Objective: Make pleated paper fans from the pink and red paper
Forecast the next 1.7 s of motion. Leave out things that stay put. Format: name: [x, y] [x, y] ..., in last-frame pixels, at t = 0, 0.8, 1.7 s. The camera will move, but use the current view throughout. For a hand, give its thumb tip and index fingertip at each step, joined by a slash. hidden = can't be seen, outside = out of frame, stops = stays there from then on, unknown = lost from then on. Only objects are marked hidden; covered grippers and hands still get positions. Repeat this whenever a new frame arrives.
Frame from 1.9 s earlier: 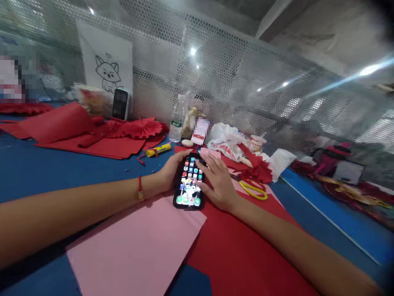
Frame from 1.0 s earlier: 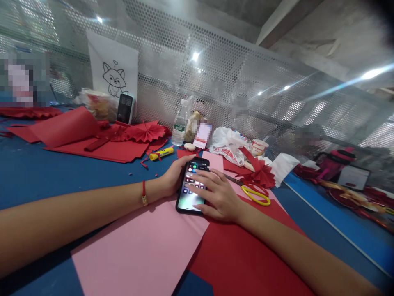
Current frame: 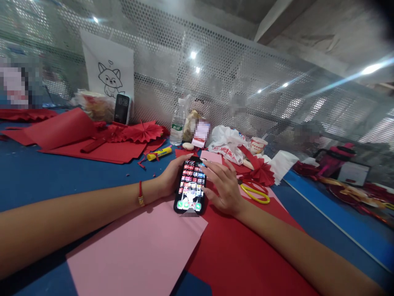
left hand: [195, 156]/[202, 163] [194, 156]/[201, 163] [188, 149]/[202, 164]
right hand: [204, 188]/[199, 168] [204, 183]/[203, 161] [214, 176]/[211, 176]

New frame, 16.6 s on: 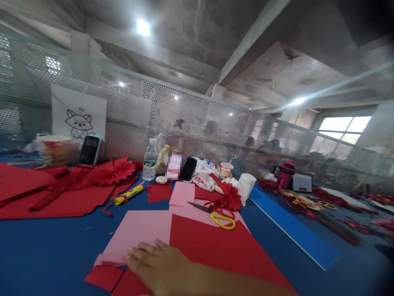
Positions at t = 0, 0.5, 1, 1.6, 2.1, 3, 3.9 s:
right hand: outside/[124, 258] outside/[110, 273] outside/[121, 265] outside/[153, 247] [143, 264]/[159, 229] [145, 251]/[156, 230] [150, 250]/[158, 230]

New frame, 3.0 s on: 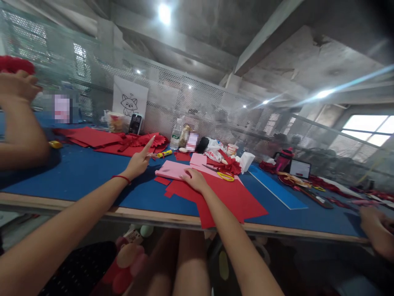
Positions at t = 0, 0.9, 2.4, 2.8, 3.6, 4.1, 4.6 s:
scissors with yellow and red handles: [221, 173] [221, 173] [221, 173] [221, 173] [217, 172] [218, 173] [222, 163]
left hand: [152, 155]/[150, 138] [157, 159]/[157, 146] [153, 156]/[155, 152] [156, 157]/[155, 164] [202, 181]/[188, 189] [200, 167]/[192, 184] [200, 168]/[203, 167]
right hand: [180, 175]/[183, 171] [182, 177]/[184, 172] [179, 178]/[181, 172] [181, 177]/[183, 169] [223, 171]/[224, 174] [223, 178]/[226, 176] [221, 171]/[223, 171]

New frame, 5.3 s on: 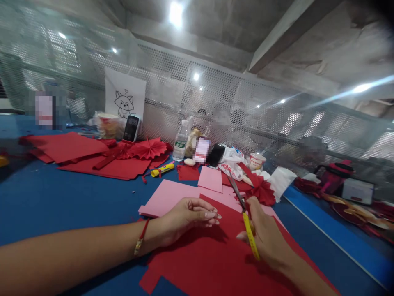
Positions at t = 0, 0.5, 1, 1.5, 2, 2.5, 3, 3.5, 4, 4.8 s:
scissors with yellow and red handles: [244, 208] [231, 220] [230, 222] [230, 223] [232, 221] [233, 223] [239, 224] [234, 224] stops
left hand: [216, 216]/[213, 214] [211, 207]/[206, 214] [213, 211]/[208, 217] [212, 214]/[200, 220] [212, 214]/[201, 219] [215, 214]/[202, 225] [215, 210]/[206, 225] [213, 213]/[203, 220] [215, 215]/[203, 220] [210, 213]/[201, 219]
right hand: [237, 227]/[242, 213] [230, 229]/[237, 219] [228, 230]/[236, 217] [228, 234]/[238, 217] [230, 231]/[239, 218] [236, 229]/[245, 226] [229, 232]/[248, 225] [226, 231]/[245, 230] [227, 229]/[245, 229] [228, 229]/[246, 227]

